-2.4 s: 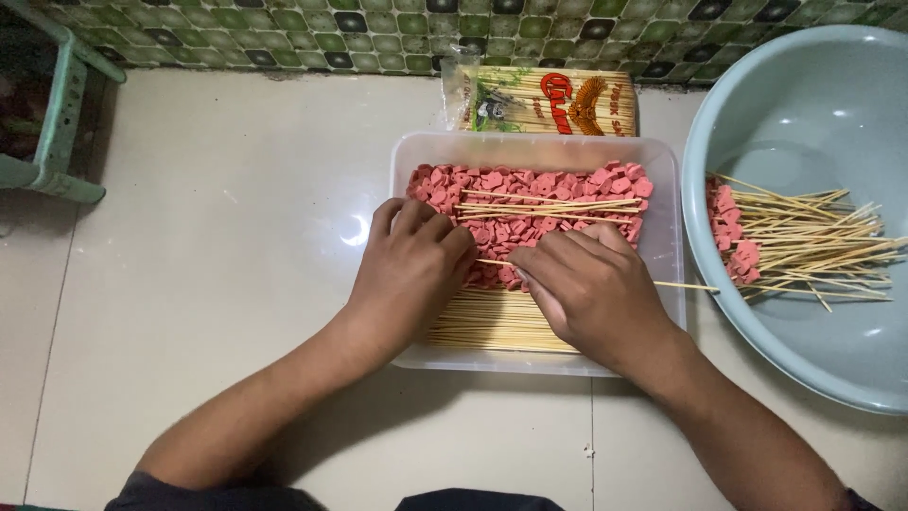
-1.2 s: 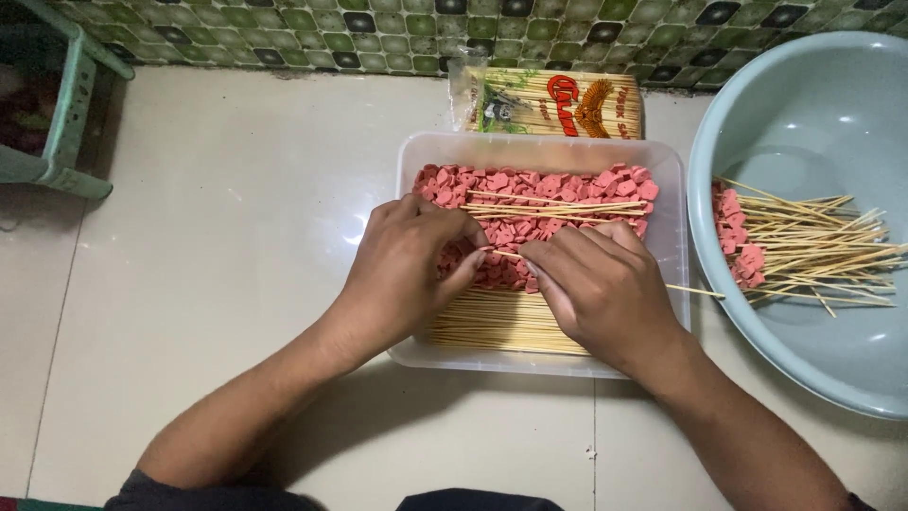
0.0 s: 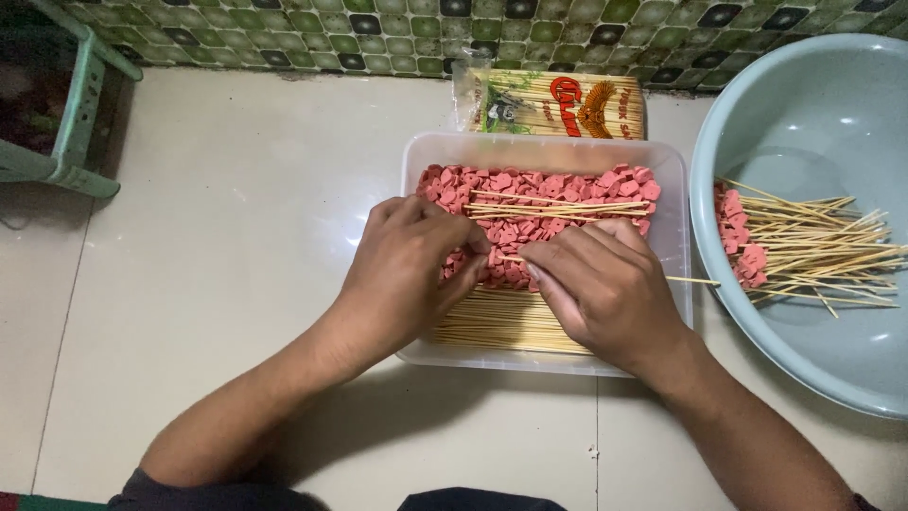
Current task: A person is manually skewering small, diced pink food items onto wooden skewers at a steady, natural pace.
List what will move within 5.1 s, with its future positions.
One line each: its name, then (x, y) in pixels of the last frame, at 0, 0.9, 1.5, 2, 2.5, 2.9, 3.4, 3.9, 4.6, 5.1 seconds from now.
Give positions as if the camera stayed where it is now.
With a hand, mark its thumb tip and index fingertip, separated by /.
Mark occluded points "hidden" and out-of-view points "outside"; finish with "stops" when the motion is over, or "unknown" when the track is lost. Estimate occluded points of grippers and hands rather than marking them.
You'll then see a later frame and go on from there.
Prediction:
thin wooden skewer: (603, 268) (561, 214) (557, 209) (556, 211) hidden hidden hidden hidden hidden hidden
left hand: (476, 265)/(480, 256) (448, 213)/(455, 203) (439, 207)/(446, 197) (441, 214)/(446, 192) (478, 282)/(480, 271) (474, 295)/(476, 293) (465, 300)/(473, 297) (457, 296)/(468, 291) (459, 297)/(466, 291) (465, 297)/(470, 292)
right hand: (533, 264)/(524, 258) (562, 241)/(554, 225) (551, 271)/(539, 218) (551, 278)/(538, 220) (550, 298)/(538, 281) (527, 308)/(541, 308) stops

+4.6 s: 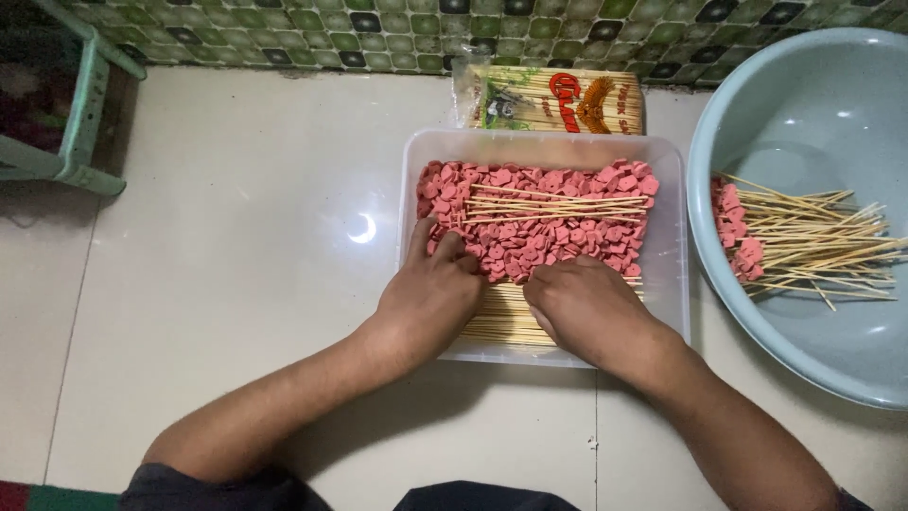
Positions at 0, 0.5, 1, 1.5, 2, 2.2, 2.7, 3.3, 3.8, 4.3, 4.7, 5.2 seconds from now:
thin wooden skewer: hidden hidden hidden hidden hidden (566, 286) (605, 283) (607, 286) (606, 280) (609, 277) (607, 268) (579, 237)
small pink food slice: hidden hidden hidden hidden hidden hidden hidden hidden (488, 246) (495, 249) (490, 255) (467, 237)
left hand: (463, 292)/(470, 285) (469, 292)/(474, 287) (464, 295)/(473, 287) (474, 298)/(477, 287) (475, 304)/(481, 288) (496, 293)/(492, 274) (458, 272)/(465, 264) (470, 259)/(470, 249) (479, 259)/(477, 246) (479, 259)/(481, 250) (476, 263)/(481, 250) (457, 247)/(460, 233)
right hand: (537, 304)/(542, 305) (533, 309)/(541, 308) (528, 323)/(535, 310) (534, 310)/(534, 309) (533, 315)/(535, 311) (519, 301)/(530, 291) (569, 280)/(551, 269) (575, 282)/(548, 271) (572, 274)/(548, 259) (573, 270)/(548, 257) (569, 266)/(545, 255) (571, 242)/(551, 236)

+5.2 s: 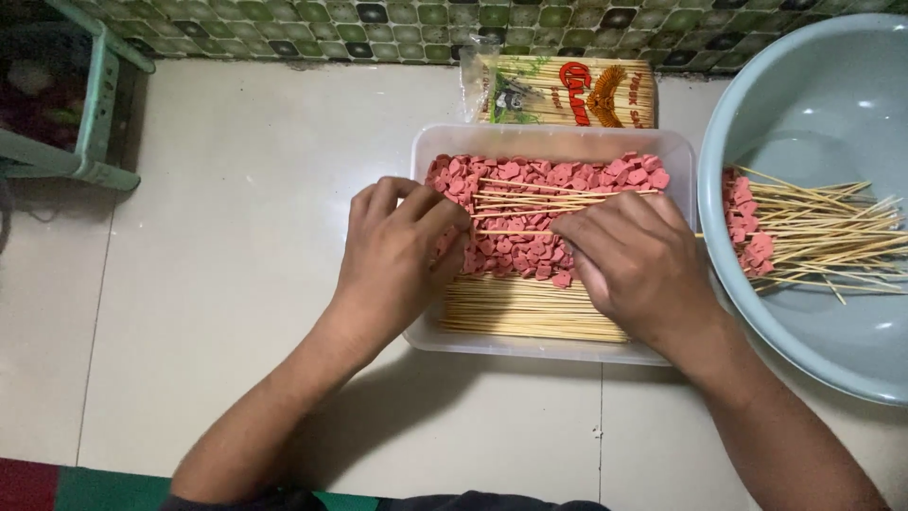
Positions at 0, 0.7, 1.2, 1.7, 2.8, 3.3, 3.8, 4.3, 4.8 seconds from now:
thin wooden skewer: (585, 233) (560, 215) (557, 194) (564, 192) hidden hidden hidden hidden hidden
left hand: (460, 242)/(463, 228) (441, 218)/(447, 208) (441, 218)/(448, 204) (492, 304)/(497, 301) (473, 287)/(474, 279) (475, 284)/(476, 279) (478, 286)/(481, 284) (480, 289)/(488, 279) (483, 266)/(489, 253)
right hand: (576, 238)/(556, 232) (573, 218)/(547, 209) (570, 213)/(552, 202) (555, 301)/(552, 299) (536, 304)/(542, 302) (537, 304)/(542, 302) (539, 307)/(545, 305) (539, 303)/(544, 301) (551, 271)/(542, 260)

